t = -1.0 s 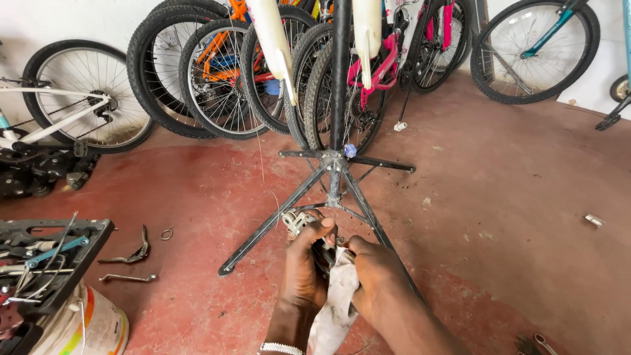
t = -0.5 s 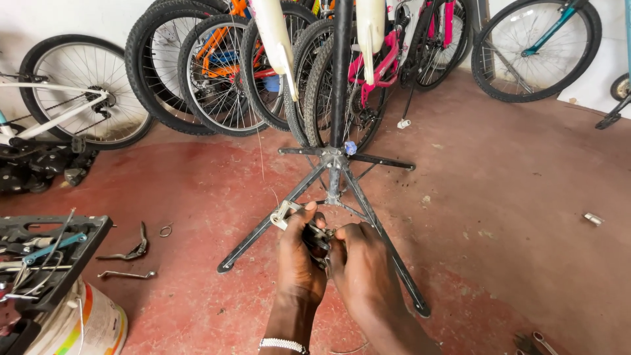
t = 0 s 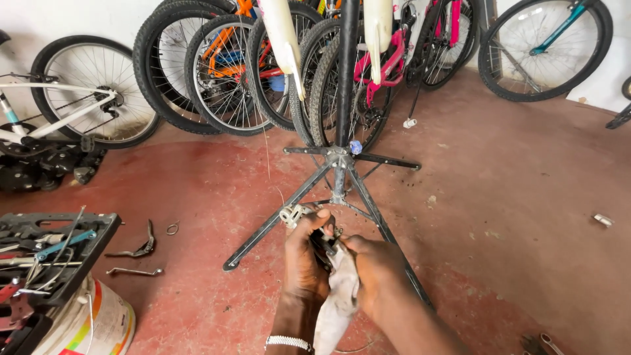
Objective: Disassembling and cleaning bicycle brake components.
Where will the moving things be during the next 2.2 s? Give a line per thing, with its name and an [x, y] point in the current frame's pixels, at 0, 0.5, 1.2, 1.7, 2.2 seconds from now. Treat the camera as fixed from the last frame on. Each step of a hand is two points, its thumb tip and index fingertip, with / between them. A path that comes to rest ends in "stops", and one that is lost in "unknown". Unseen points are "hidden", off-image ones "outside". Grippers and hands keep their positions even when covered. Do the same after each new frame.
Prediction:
silver metal brake caliper: [311, 232] [292, 230] [310, 228] [319, 231] [321, 235]
dirty white cleaning rag: [338, 296] [347, 286] [337, 288] [364, 287] [357, 283]
left hand: [320, 213]/[321, 218] [268, 209]/[276, 219] [299, 202]/[316, 214] [311, 207]/[330, 211] [319, 219]/[335, 224]
right hand: [347, 241]/[339, 241] [349, 239]/[339, 234] [333, 237]/[335, 225] [363, 228]/[366, 224] [340, 244]/[337, 230]

